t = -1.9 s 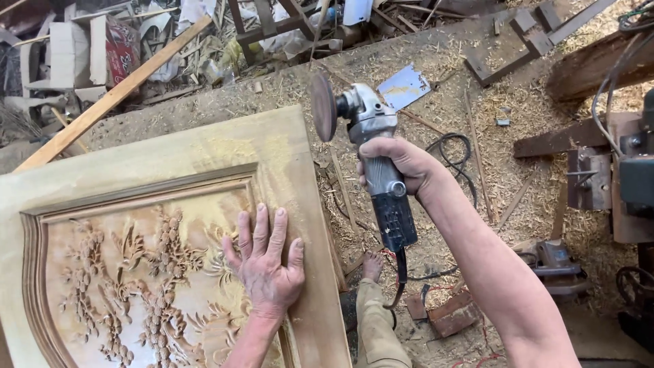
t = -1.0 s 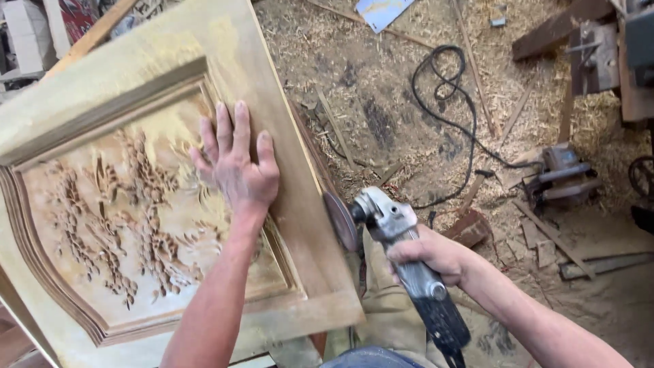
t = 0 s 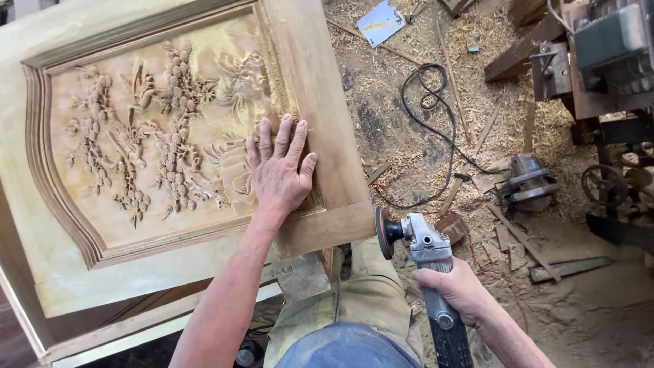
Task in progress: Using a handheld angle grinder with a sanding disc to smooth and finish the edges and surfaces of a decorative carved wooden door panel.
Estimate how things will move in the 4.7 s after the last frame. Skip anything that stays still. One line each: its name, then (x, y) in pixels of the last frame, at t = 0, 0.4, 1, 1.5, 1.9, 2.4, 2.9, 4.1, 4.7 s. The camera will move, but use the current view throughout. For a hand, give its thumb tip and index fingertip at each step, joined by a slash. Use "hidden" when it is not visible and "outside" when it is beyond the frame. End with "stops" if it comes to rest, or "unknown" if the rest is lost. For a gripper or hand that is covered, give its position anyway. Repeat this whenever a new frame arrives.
grey and black angle grinder: (434, 281) (428, 250) (401, 133) (392, 78) (379, 18) outside outside (467, 228) outside
carved wooden door panel: (169, 133) (167, 134) (169, 138) (166, 138) (169, 139) (172, 136) (180, 140) (173, 136) (173, 136)
left hand: (314, 156)/(302, 122) (315, 154)/(304, 122) (319, 155)/(307, 122) (318, 155)/(307, 122) (319, 156)/(308, 122) (316, 149)/(306, 120) (317, 150)/(307, 119) (387, 250)/(384, 199) outside
right hand: (416, 276)/(420, 269) (409, 248)/(414, 249) (377, 138)/(392, 138) (369, 81)/(384, 80) (354, 27)/(372, 25) outside outside (450, 217)/(451, 214) outside/(494, 347)

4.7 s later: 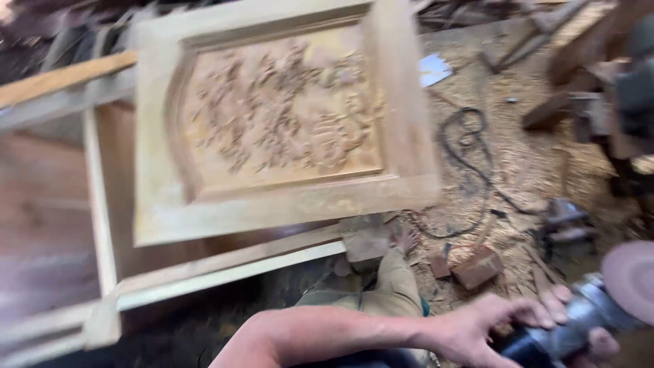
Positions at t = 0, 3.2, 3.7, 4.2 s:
carved wooden door panel: (278, 112) (278, 112) (288, 116) (299, 112)
left hand: outside/(538, 325) (423, 294)/(416, 283) (340, 222)/(326, 204) (215, 228)/(184, 211)

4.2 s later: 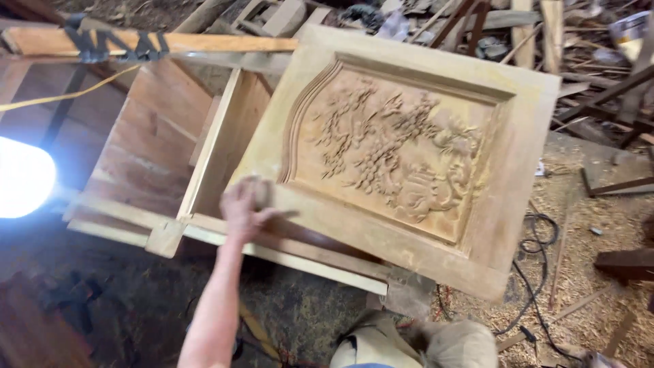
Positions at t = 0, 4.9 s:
carved wooden door panel: (393, 148) (371, 167)
left hand: (280, 212)/(264, 186) outside/(169, 349)

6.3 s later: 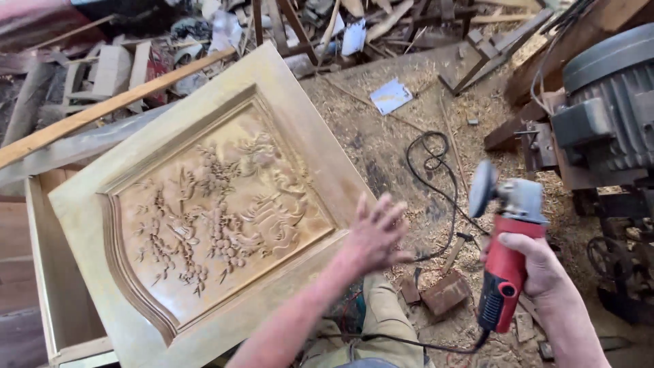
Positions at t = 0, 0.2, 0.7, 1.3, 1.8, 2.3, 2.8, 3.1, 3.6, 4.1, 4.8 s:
red angle grinder: (509, 245) (493, 263) (472, 324) (447, 336) (438, 312) (418, 267) (402, 228) (395, 208) (383, 189) (367, 156) (347, 109)
carved wooden door panel: (215, 210) (216, 209) (208, 226) (202, 231) (206, 227) (207, 239) (209, 248) stops
left hand: (413, 264)/(407, 229) (416, 249)/(386, 240) (347, 227)/(340, 225) (333, 209)/(314, 186) (334, 210)/(317, 186) (337, 213)/(321, 187) (337, 215)/(326, 190) stops
right hand: (503, 242)/(494, 230) (484, 254)/(473, 249) (458, 315)/(454, 314) (436, 339)/(439, 338) (425, 313)/(428, 312) (402, 266)/(403, 269) (388, 228)/(388, 231) (379, 207)/(380, 210) (371, 186)/(373, 188) (356, 153)/(356, 156) (338, 109)/(336, 110)

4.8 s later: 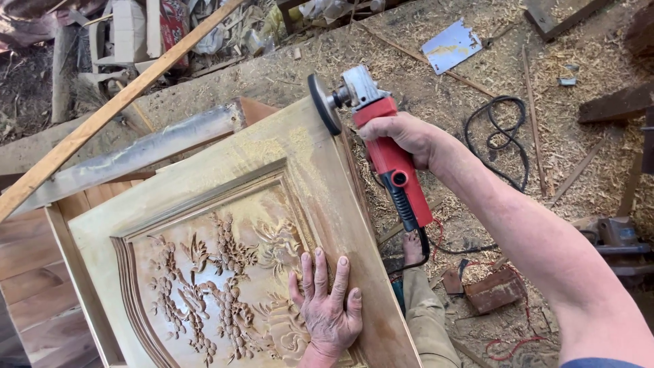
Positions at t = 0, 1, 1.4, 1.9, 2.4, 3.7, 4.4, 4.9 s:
red angle grinder: (380, 138) (448, 321) outside outside (431, 257) (471, 347) (377, 141) (470, 340)
carved wooden door panel: (230, 281) (252, 294) (247, 306) (227, 304) (220, 300) (239, 296) (239, 280) (243, 289)
right hand: (366, 141)/(365, 134) (436, 326)/(435, 311) outside outside (412, 271)/(418, 267) (458, 343)/(447, 336) (370, 135)/(356, 137) (455, 337)/(449, 336)

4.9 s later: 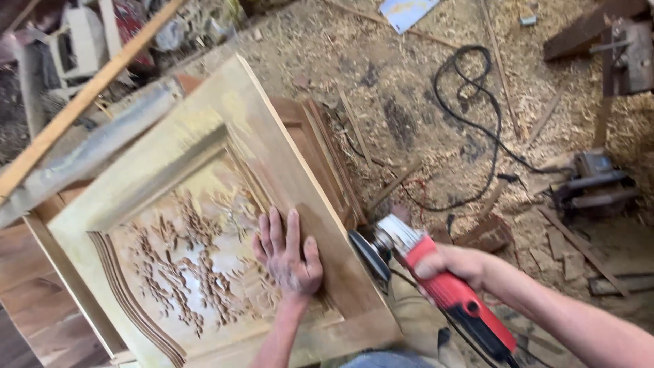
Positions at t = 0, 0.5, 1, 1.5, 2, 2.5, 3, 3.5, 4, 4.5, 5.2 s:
red angle grinder: (434, 276) (507, 367) outside outside outside outside outside outside outside outside outside
carved wooden door panel: (204, 256) (198, 276) (191, 271) (202, 295) (198, 315) (188, 335) (184, 335) (171, 329) (165, 329) (164, 325) (168, 320)
left hand: (312, 238)/(293, 211) (374, 314)/(358, 271) (253, 361)/(253, 362) outside outside outside outside/(229, 353) (232, 355)/(237, 337) (223, 366)/(232, 347) (224, 365)/(232, 348) (227, 360)/(234, 344)
right hand: (419, 276)/(416, 276) outside/(485, 361) outside outside outside outside outside outside outside outside outside

